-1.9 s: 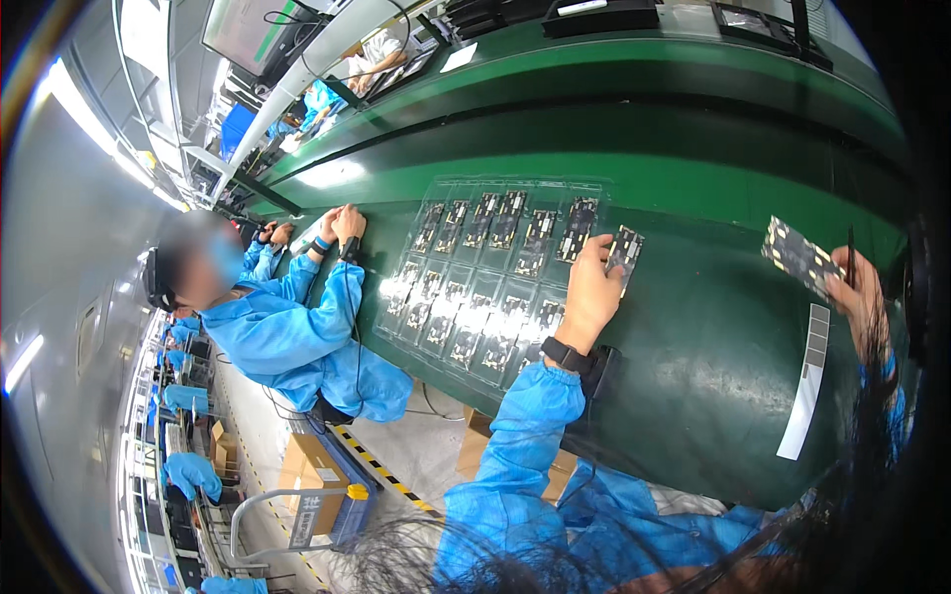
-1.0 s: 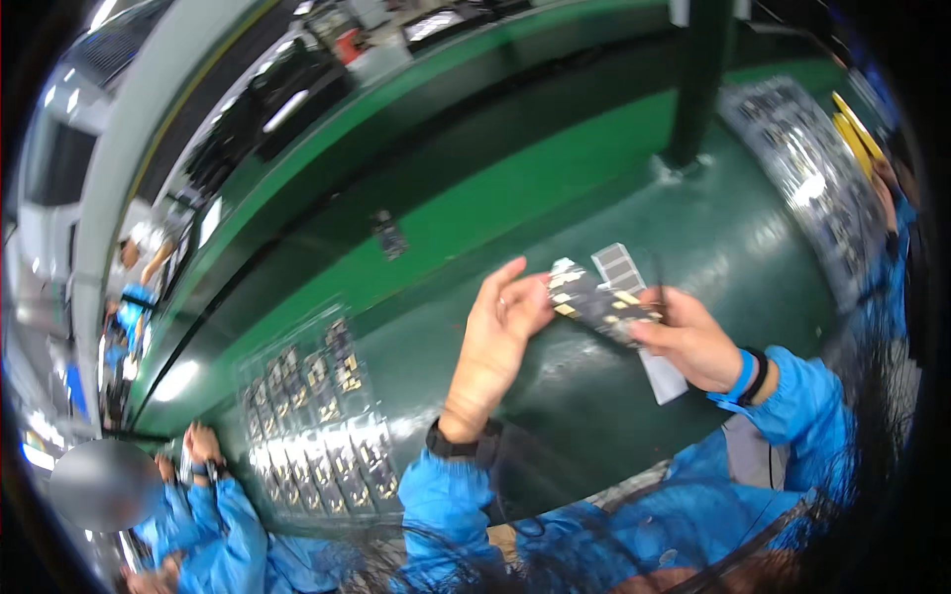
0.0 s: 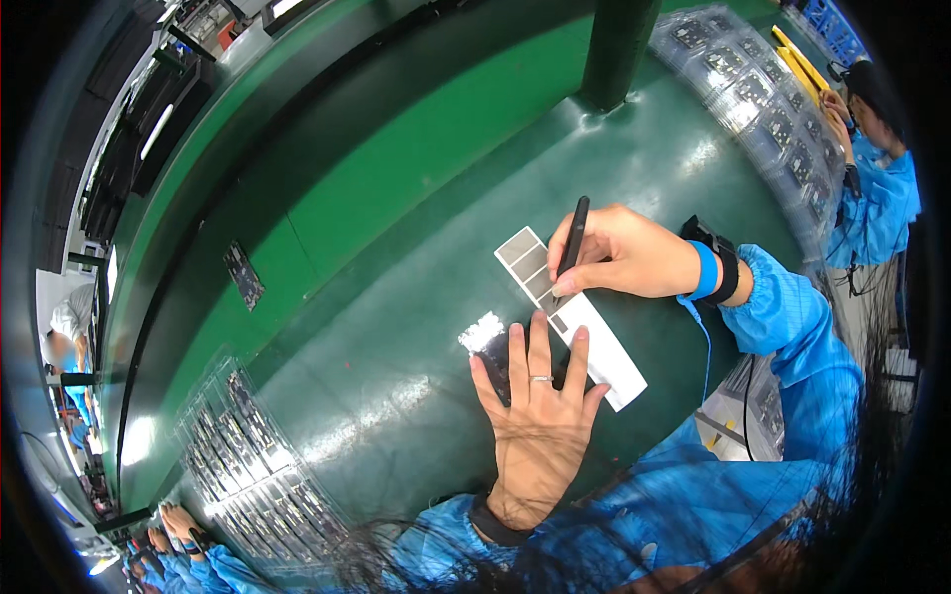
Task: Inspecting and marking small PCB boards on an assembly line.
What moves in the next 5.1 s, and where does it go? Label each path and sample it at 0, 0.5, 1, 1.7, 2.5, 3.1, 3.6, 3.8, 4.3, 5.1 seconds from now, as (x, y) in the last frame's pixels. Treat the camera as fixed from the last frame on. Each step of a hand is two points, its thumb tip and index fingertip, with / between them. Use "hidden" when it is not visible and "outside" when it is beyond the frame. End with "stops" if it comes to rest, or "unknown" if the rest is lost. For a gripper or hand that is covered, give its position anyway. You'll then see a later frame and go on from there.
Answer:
black circuit board with gold pads: (496, 356) (496, 356) (496, 356) (496, 356) (496, 356) (504, 354) (486, 376) (512, 375) (520, 396) (535, 390)
black tweezers: (571, 249) (564, 259) (558, 256) (566, 252) (561, 261) (589, 225) (541, 237) (572, 233) (504, 287) (499, 293)
left hand: (600, 388)/(581, 333) (604, 395)/(583, 337) (612, 398)/(585, 336) (588, 400)/(562, 341) (609, 413)/(583, 358) (595, 407)/(567, 354) (490, 422)/(473, 388) (545, 447)/(524, 402) (565, 440)/(533, 388) (577, 429)/(559, 378)
right hand: (562, 294)/(553, 270) (558, 303)/(552, 282) (549, 300)/(549, 283) (555, 285)/(551, 273) (556, 305)/(561, 288) (558, 273)/(557, 261) (538, 258)/(533, 251) (554, 266)/(551, 258) (490, 336)/(497, 319) (489, 345)/(499, 330)

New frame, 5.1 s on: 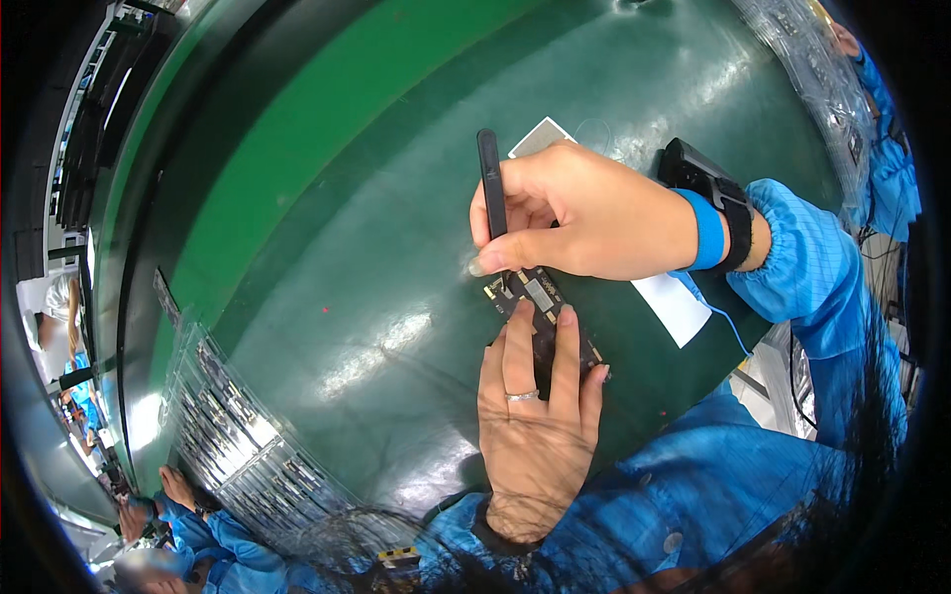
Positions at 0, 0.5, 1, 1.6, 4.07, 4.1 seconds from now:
black circuit board with gold pads: (544, 327) (540, 326) (537, 327) (523, 319) stops
black tweezers: (495, 203) (487, 208) (481, 212) (626, 171) hidden hidden
clear plastic tray: (810, 89) (810, 89) (810, 89) (810, 89) (364, 356) (326, 353)
left hand: (594, 372)/(573, 311) (590, 377)/(566, 315) (588, 374)/(555, 314) (640, 350)/(614, 277) outside/(341, 576) outside/(338, 565)
right hand: (486, 271)/(497, 251) (481, 276)/(496, 254) (481, 279)/(491, 257) (615, 224)/(602, 204) unknown

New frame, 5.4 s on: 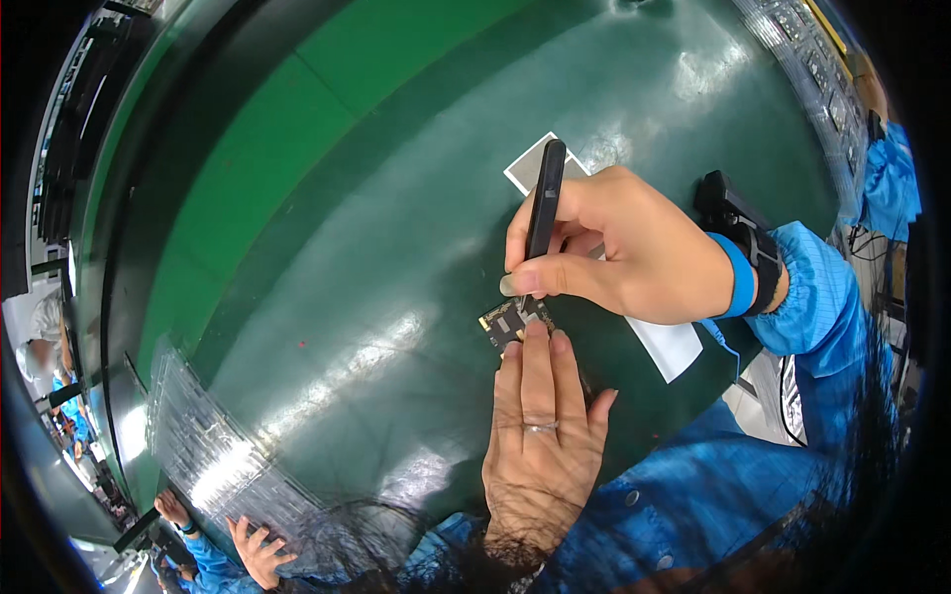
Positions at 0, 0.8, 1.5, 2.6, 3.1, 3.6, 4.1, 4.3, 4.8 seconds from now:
black circuit board with gold pads: (529, 345) (522, 340) (524, 341) (523, 361) (523, 361) (538, 359) (529, 354) (534, 357) (539, 363)
black tweezers: (542, 215) (535, 214) (589, 240) (588, 192) (627, 156) (529, 256) (527, 255) (529, 262) (523, 270)
left hand: (600, 393)/(554, 337) (593, 392)/(554, 338) (603, 379)/(549, 336) (662, 365)/(618, 298) (667, 362)/(625, 296) (620, 416)/(563, 365) (617, 413)/(558, 362) (618, 415)/(558, 366) (627, 414)/(573, 361)
right hand: (523, 283)/(523, 267) (520, 278)/(517, 260) (556, 295)/(530, 275) (586, 254)/(581, 232) (605, 204)/(589, 193) (514, 318)/(512, 304) (511, 314)/(510, 297) (502, 324)/(512, 305) (512, 320)/(514, 301)

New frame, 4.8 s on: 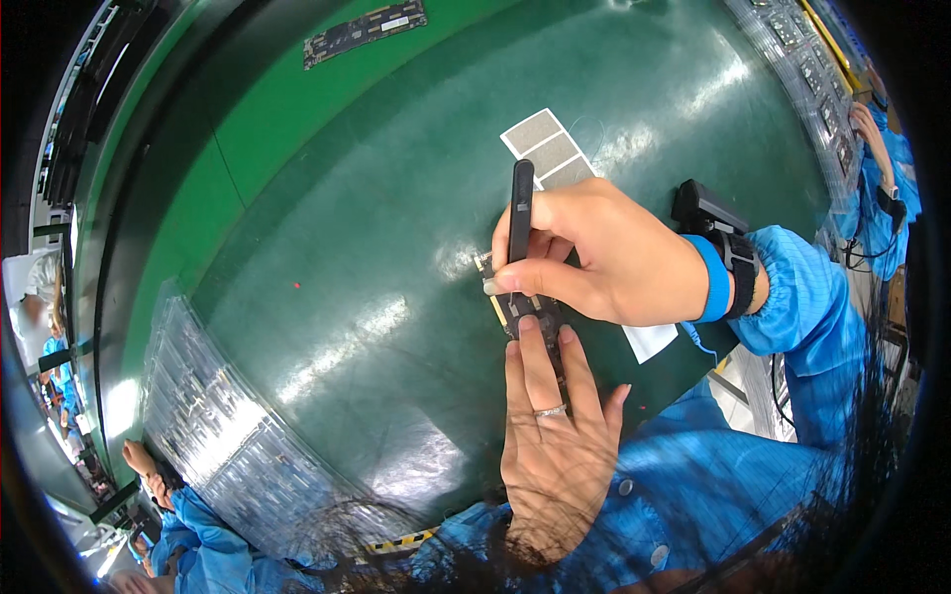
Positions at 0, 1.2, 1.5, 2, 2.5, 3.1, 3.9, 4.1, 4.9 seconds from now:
black circuit board with gold pads: (530, 315) (497, 304) (450, 306) hidden hidden (365, 273) (218, 155) stops
black circuit board with gold pads: (364, 33) (364, 33) (318, 89) (397, 100) (427, 116) (450, 253) (503, 293) (501, 322) (454, 312)
black tweezers: (519, 230) (634, 55) (576, 44) (490, 38) (514, 95) (537, 160) (630, 113) (576, 81) (613, 177)
left hand: (619, 395)/(565, 330) (577, 351)/(512, 300) (503, 315)/(447, 266) (530, 246)/(492, 190) (489, 200)/(457, 154) (414, 126)/(380, 86) (500, 228)/(482, 184) (548, 259)/(535, 211) (611, 273)/(578, 201)
right hand: (506, 278)/(509, 261) (623, 58)/(596, 43) (353, 97)/(365, 61) (449, 89)/(466, 84) (462, 144)/(464, 104) (534, 195)/(525, 156) (609, 127)/(590, 123) (582, 105)/(551, 114) (609, 188)/(602, 166)

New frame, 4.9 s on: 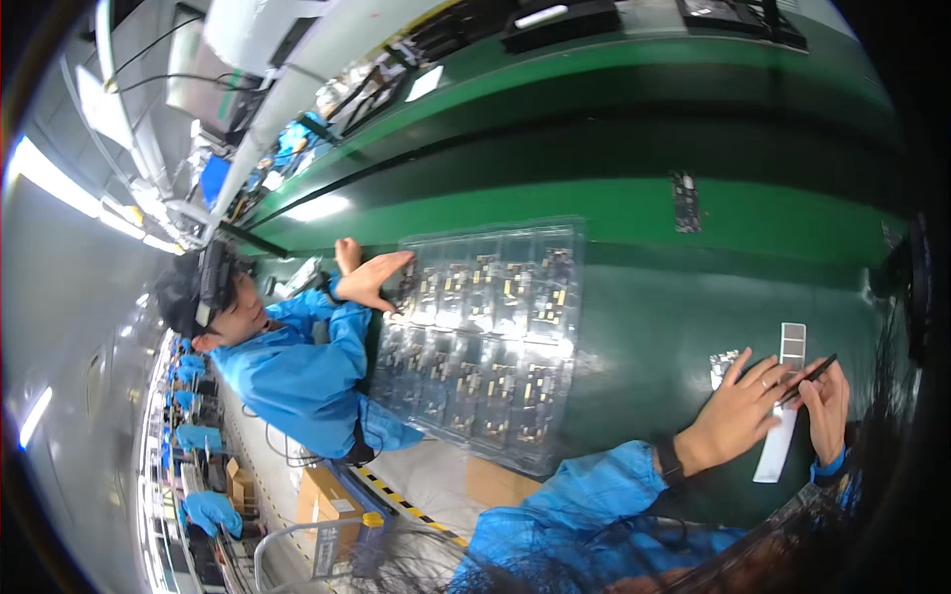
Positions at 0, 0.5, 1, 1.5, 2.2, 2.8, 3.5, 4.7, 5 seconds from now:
black circuit board with gold pads: (728, 380) (728, 380) (728, 380) (728, 380) (728, 380) (728, 380) (718, 395) (727, 409) (729, 411)
black tweezers: (805, 380) (797, 385) (792, 376) (780, 367) (788, 372) (797, 371) (767, 313) (758, 330) (758, 326)
left hand: (770, 428)/(786, 378) (751, 431)/(770, 387) (744, 430)/(764, 389) (735, 429)/(753, 390) (739, 431)/(760, 389) (746, 428)/(764, 387) (704, 441)/(721, 385) (716, 474)/(735, 407) (717, 477)/(736, 410)
right hand: (801, 384)/(805, 371) (780, 401)/(783, 389) (777, 391)/(780, 383) (771, 391)/(771, 385) (775, 393)/(776, 386) (780, 389)/(779, 383) (745, 329)/(744, 328) (740, 348)/(742, 349) (739, 345)/(743, 351)

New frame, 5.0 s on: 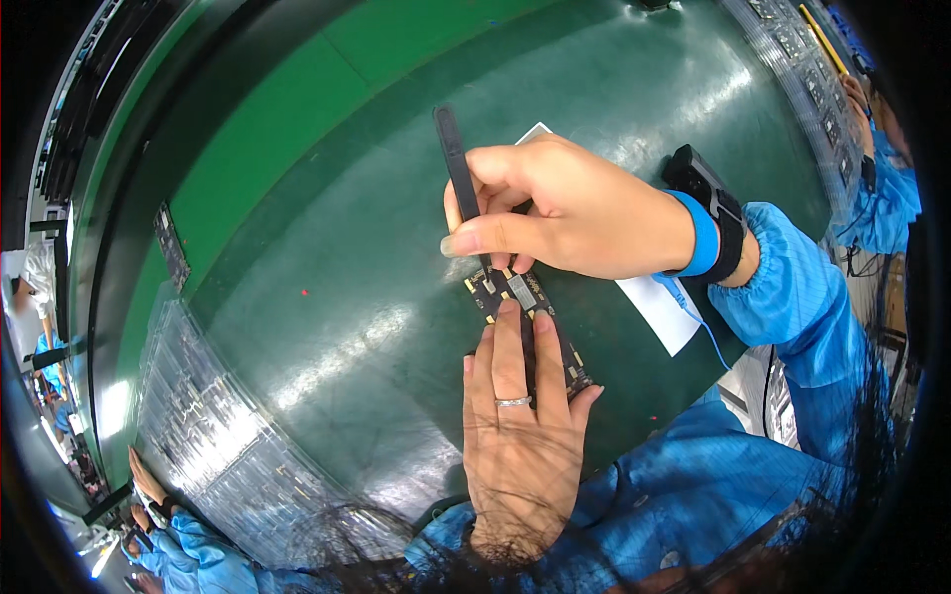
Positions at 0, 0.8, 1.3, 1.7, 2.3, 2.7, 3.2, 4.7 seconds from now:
black circuit board with gold pads: (529, 330) (521, 331) (533, 330) (497, 318) (497, 318) (497, 318) (497, 318) (514, 316)
black tweezers: (464, 189) (447, 206) (477, 237) (607, 139) (601, 136) (591, 137) (608, 116) (479, 194)
left hand: (592, 395)/(540, 314) (583, 397)/(538, 318) (603, 386)/(532, 316) (643, 333)/(608, 258) (638, 334)/(609, 253) (635, 334)/(605, 257) (633, 331)/(606, 254) (613, 358)/(548, 302)
right hand: (449, 252)/(472, 242) (446, 265)/(472, 245) (480, 286)/(476, 253) (595, 195)/(580, 172) (594, 185)/(582, 168) (587, 192)/(578, 175) (593, 161)/(580, 156) (477, 246)/(487, 224)

